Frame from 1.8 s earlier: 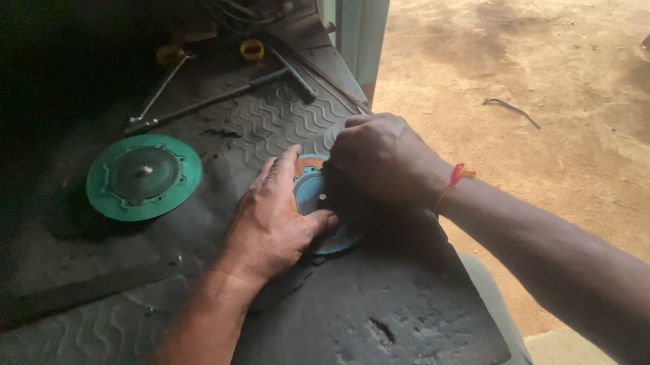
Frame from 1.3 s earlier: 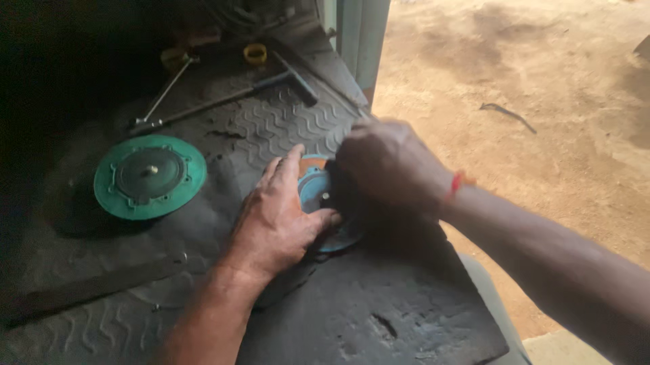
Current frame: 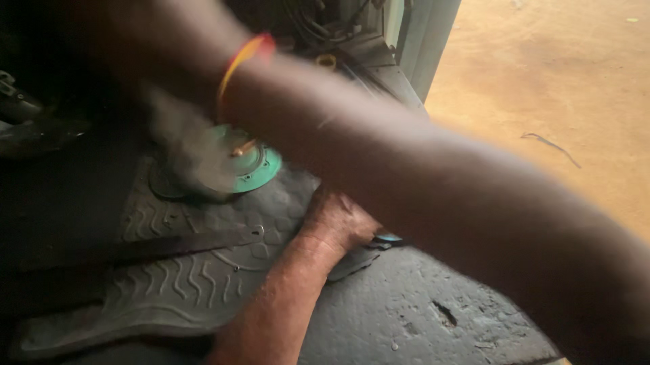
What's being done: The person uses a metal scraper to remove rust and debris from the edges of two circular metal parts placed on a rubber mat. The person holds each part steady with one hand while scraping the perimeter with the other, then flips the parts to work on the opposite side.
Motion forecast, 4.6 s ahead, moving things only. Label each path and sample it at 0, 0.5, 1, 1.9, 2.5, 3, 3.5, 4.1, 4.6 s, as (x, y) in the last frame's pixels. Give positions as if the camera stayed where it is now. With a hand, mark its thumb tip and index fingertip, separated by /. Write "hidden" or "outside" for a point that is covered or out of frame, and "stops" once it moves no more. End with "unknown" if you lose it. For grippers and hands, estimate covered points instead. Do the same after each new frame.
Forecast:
blue rusty metal disc: hidden (401, 199) (411, 205) (429, 215) (414, 217) stops
long flat metal scraper blade: (137, 249) hidden hidden hidden outside (632, 267) (620, 265) (625, 267) (612, 259)
dark grey rag: (188, 147) (165, 208) (165, 199) stops
left hand: (396, 200)/(390, 167) (411, 215)/(380, 138) (403, 196)/(398, 166) (442, 220)/(429, 197) (448, 260)/(405, 174) (450, 271)/(407, 175) (449, 279)/(414, 176) (452, 266)/(417, 175) (452, 264)/(422, 179)
right hand: (193, 127)/(186, 83) (196, 239)/(210, 231) (331, 194)/(297, 181) unknown

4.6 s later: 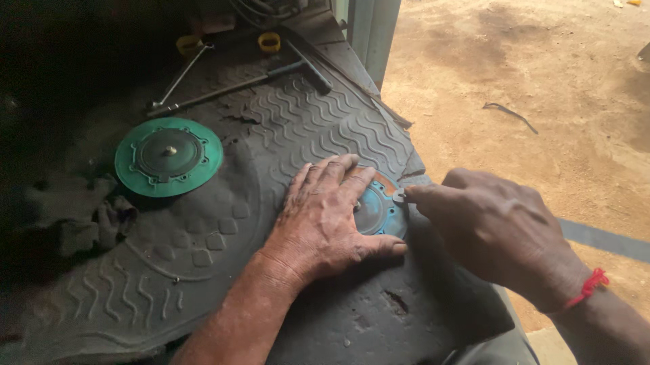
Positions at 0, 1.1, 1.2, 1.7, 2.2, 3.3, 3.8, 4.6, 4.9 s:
long flat metal scraper blade: (554, 227) (540, 219) (550, 232) (541, 213) (552, 227) (544, 213) (530, 201) (529, 212) (521, 207)
left hand: (399, 254)/(366, 164) (391, 248)/(365, 161) (389, 248)/(364, 160) (394, 249)/(361, 161) (391, 252)/(346, 135) stops
right hand: (440, 208)/(414, 197) (412, 209)/(396, 198) (407, 215)/(400, 210) (400, 205)/(396, 200) (402, 207)/(393, 198) (392, 198)/(379, 188) (398, 196)/(382, 194) (385, 197)/(373, 187) (383, 200)/(369, 183)

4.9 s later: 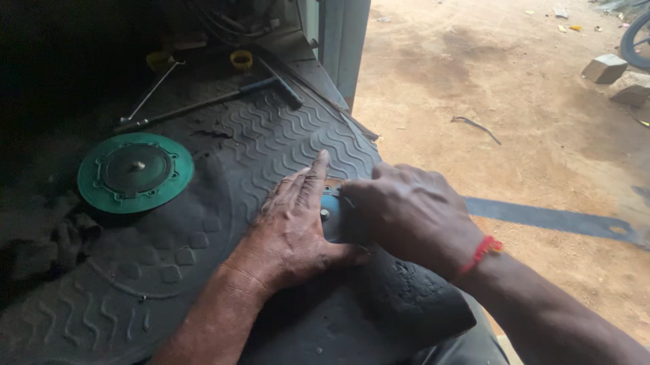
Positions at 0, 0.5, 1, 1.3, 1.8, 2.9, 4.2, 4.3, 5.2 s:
long flat metal scraper blade: (483, 209) (479, 197) (487, 209) (482, 201) (501, 218) (504, 202) (513, 211) (505, 199) (488, 188)
left hand: (364, 262)/(318, 146) (363, 258)/(316, 147) (365, 265)/(314, 145) (367, 263)/(315, 144) (358, 262)/(311, 150) (359, 261)/(318, 165) (342, 263)/(311, 175) (341, 265)/(313, 174) (342, 268)/(308, 152)
right hand: (356, 207)/(343, 191) (368, 207)/(355, 203) (357, 204)/(346, 199) (357, 204)/(351, 201) (381, 215)/(366, 210) (384, 204)/(360, 198) (380, 205)/(359, 200) (376, 200)/(357, 197) (349, 194)/(350, 197)

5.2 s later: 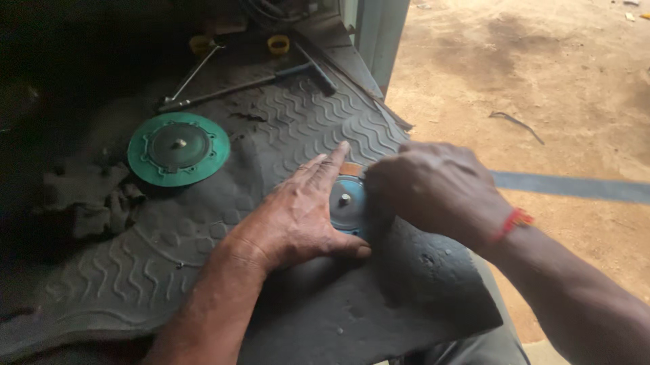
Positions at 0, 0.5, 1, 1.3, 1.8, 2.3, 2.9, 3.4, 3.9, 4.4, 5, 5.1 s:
long flat metal scraper blade: (522, 182) (535, 202) (552, 223) (554, 206) (550, 213) (548, 215) (544, 221) (536, 229) (540, 220) (534, 205) (531, 193) (537, 201)
left hand: (362, 255)/(334, 138) (353, 257)/(334, 140) (354, 238)/(332, 160) (345, 239)/(334, 158) (359, 227)/(332, 160) (353, 205)/(334, 178) (347, 202)/(338, 170) (352, 209)/(338, 161) (350, 208)/(338, 162) (349, 209)/(340, 169) (347, 203)/(340, 170) (346, 205)/(338, 169)
right hand: (373, 182)/(374, 185) (397, 200)/(378, 189) (404, 207)/(393, 198) (408, 203)/(388, 198) (401, 209)/(389, 202) (400, 217)/(385, 207) (396, 217)/(382, 212) (399, 225)/(386, 214) (404, 216)/(393, 203) (388, 200)/(377, 196) (389, 196)/(381, 192) (390, 192)/(381, 190)

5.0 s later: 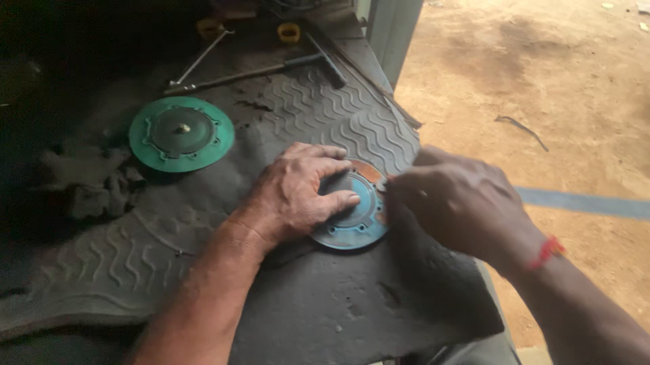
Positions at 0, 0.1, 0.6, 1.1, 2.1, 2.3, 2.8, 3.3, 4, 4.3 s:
blue rusty metal disc: (348, 203) (353, 204) (344, 203) (347, 202) (344, 206) (338, 207) (337, 201) (330, 205) (336, 204) (337, 204)
long flat metal scraper blade: (540, 199) (546, 207) (536, 189) (537, 203) (522, 195) (501, 182) (522, 190) (509, 185) (513, 184) (525, 193)
left hand: (352, 200)/(346, 166) (350, 201)/(344, 165) (350, 201)/(345, 167) (347, 201)/(343, 166) (347, 201)/(343, 164) (346, 201)/(341, 147) (347, 202)/(303, 160) (341, 202)/(309, 161) (346, 199)/(317, 157) (344, 202)/(315, 161)
right hand: (395, 195)/(387, 191) (397, 191)/(387, 188) (405, 193)/(391, 189) (394, 184)/(383, 183) (379, 190)/(365, 186) (381, 189)/(372, 190) (391, 192)/(375, 187) (375, 191)/(364, 192) stops

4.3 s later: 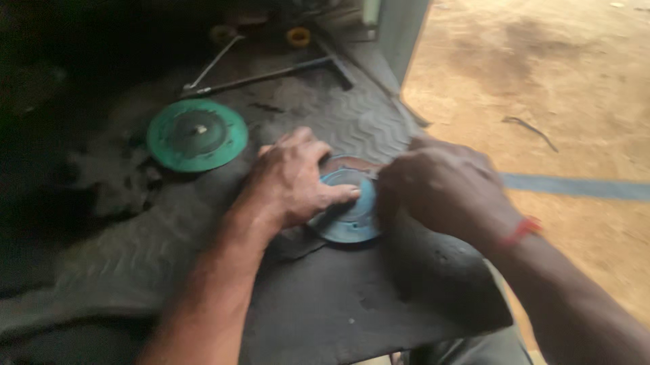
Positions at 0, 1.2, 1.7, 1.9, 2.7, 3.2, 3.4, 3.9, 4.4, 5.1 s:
blue rusty metal disc: (347, 198) (354, 208) stops
long flat metal scraper blade: (534, 184) (537, 183) (535, 188) (528, 180) (530, 181) (532, 182) (531, 183) (544, 204) (536, 187) (550, 219)
left hand: (354, 195)/(326, 156) (359, 206)/(343, 157) (359, 205)/(343, 156) (359, 202)/(343, 159) (362, 203)/(348, 158) (359, 206)/(345, 163) (362, 204)/(348, 158) (356, 208)/(344, 165) (352, 206)/(341, 162) (353, 206)/(345, 159)
right hand: (387, 182)/(376, 186) (397, 188)/(386, 185) (397, 192)/(389, 190) (398, 190)/(386, 186) (389, 190)/(382, 187) (387, 192)/(381, 187) (391, 196)/(387, 194) (391, 197)/(377, 195) (394, 191)/(390, 195) (406, 203)/(396, 196)

